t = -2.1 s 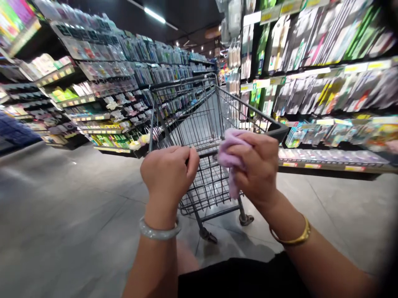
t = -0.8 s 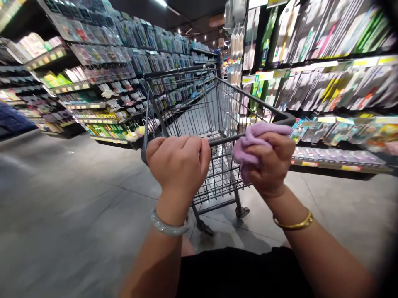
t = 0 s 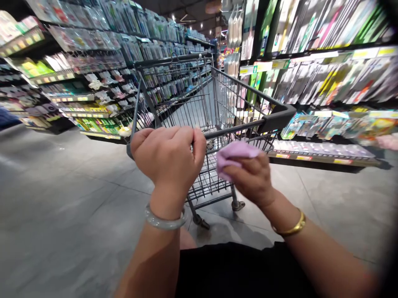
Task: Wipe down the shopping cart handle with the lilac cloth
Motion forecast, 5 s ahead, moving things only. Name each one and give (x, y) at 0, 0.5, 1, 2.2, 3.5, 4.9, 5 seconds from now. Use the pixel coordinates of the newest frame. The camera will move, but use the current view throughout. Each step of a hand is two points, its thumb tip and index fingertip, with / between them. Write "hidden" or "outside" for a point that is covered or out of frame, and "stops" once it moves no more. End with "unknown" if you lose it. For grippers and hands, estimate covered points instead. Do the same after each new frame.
grey wire shopping cart: (199, 123) (199, 124) (200, 124) (195, 125) (191, 123) (170, 123) (168, 121)
lilac cloth: (233, 156) (213, 173) (212, 183) (232, 160) (232, 158) (231, 137) (213, 140)
left hand: (196, 129)/(192, 149) (195, 130)/(193, 149) (192, 129)/(190, 148) (191, 128)/(186, 147) (223, 127)/(221, 129) (188, 126)/(192, 137) (183, 125)/(186, 136)
right hand: (225, 170)/(222, 168) (212, 187)/(208, 186) (206, 197)/(200, 198) (228, 170)/(229, 170) (228, 170)/(225, 169) (243, 129)/(233, 124) (225, 135)/(214, 130)

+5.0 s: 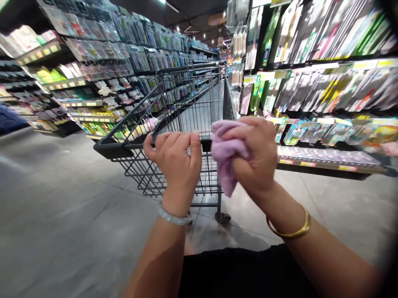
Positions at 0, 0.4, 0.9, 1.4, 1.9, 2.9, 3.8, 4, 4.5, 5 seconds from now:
grey wire shopping cart: (184, 131) (182, 130) (182, 130) (181, 131) (179, 132) (175, 135) (174, 134) (174, 133) (171, 133) (171, 128)
lilac cloth: (226, 149) (228, 141) (227, 145) (233, 147) (229, 156) (218, 169) (213, 171) (208, 172) (191, 181) (192, 176)
left hand: (198, 134)/(199, 144) (210, 138)/(213, 132) (204, 137)/(207, 134) (208, 139)/(205, 138) (208, 138)/(205, 138) (204, 137)/(201, 138) (196, 133)/(194, 141) (186, 130)/(186, 143) (175, 131)/(175, 148) (174, 128)/(175, 145)
right hand: (238, 144)/(228, 140) (241, 136)/(236, 126) (228, 143)/(230, 138) (235, 144)/(238, 140) (232, 146)/(238, 138) (215, 173)/(219, 164) (214, 173)/(210, 167) (212, 173)/(210, 165) (196, 182)/(189, 175) (195, 176)/(188, 167)

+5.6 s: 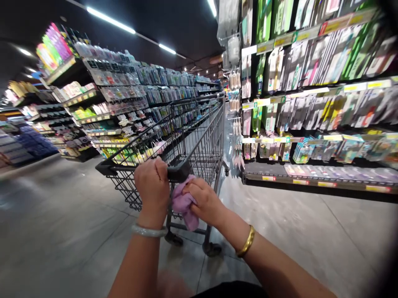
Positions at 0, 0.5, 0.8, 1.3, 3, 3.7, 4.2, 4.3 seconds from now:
grey wire shopping cart: (178, 159) (163, 170) (158, 178) (151, 187) (181, 197) (185, 198) (187, 193) (186, 195)
lilac cloth: (183, 203) (162, 234) (148, 256) (146, 269) (111, 255) (158, 226) (143, 232) (138, 236)
left hand: (158, 160)/(165, 171) (124, 188)/(139, 196) (98, 206)/(120, 212) (59, 231)/(96, 233) outside/(30, 275) (55, 220)/(79, 239) (26, 236)/(52, 255) (20, 238)/(46, 257)
right hand: (190, 201)/(181, 194) (168, 238)/(160, 227) (154, 262)/(147, 251) (157, 259)/(146, 253) (120, 226)/(131, 214) (170, 218)/(153, 199) (164, 221)/(144, 203) (159, 222)/(139, 204)

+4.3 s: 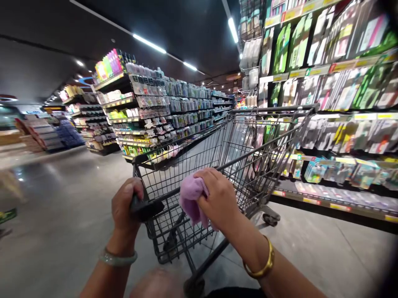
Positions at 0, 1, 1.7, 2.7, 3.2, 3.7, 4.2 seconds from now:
grey wire shopping cart: (221, 178) (214, 176) (210, 178) (240, 193) (279, 190) (343, 199) (384, 207)
lilac cloth: (192, 196) (171, 199) (162, 206) (189, 214) (216, 207) (265, 192) (254, 183)
left hand: (132, 185)/(140, 200) (118, 191)/(120, 205) (133, 191)/(127, 216) (116, 205)/(115, 227) (162, 180)/(159, 200) (214, 163)/(209, 181) (249, 158)/(240, 173)
right hand: (203, 192)/(194, 178) (180, 191)/(173, 180) (170, 195)/(165, 185) (199, 209)/(192, 197) (228, 198)/(222, 188) (280, 187)/(273, 177) (263, 177)/(261, 169)

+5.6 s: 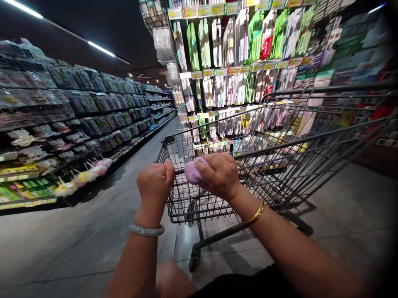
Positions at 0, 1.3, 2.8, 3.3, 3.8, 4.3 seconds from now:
grey wire shopping cart: (249, 166) (228, 162) (224, 165) (230, 166) (232, 167) (236, 166)
lilac cloth: (195, 171) (204, 172) (203, 191) (209, 192) (213, 189) (212, 186)
left hand: (168, 161)/(169, 180) (196, 155)/(194, 163) (192, 155)/(190, 162) (191, 156)/(188, 167) stops
right hand: (197, 176)/(195, 164) (198, 183)/(194, 182) (194, 201)/(192, 199) (199, 203)/(197, 202) (204, 200)/(201, 200) (208, 193)/(206, 190)

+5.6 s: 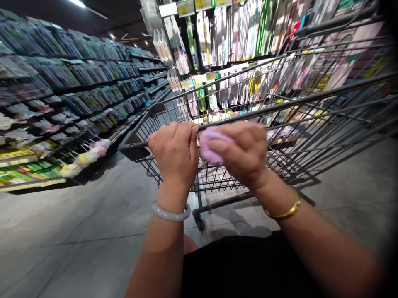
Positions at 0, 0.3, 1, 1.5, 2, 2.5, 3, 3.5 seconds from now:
grey wire shopping cart: (246, 137) (242, 138) (241, 138) (241, 137) (237, 137) (235, 139) (227, 143) (232, 142)
lilac cloth: (213, 144) (235, 132) (260, 127) (260, 126) (253, 130) (248, 133) (249, 136) (220, 159)
right hand: (214, 149)/(212, 143) (230, 132)/(233, 121) (251, 125)/(254, 116) (251, 127)/(255, 116) (244, 132)/(247, 121) (237, 136)/(241, 125) (240, 134)/(243, 124) (216, 161)/(213, 159)

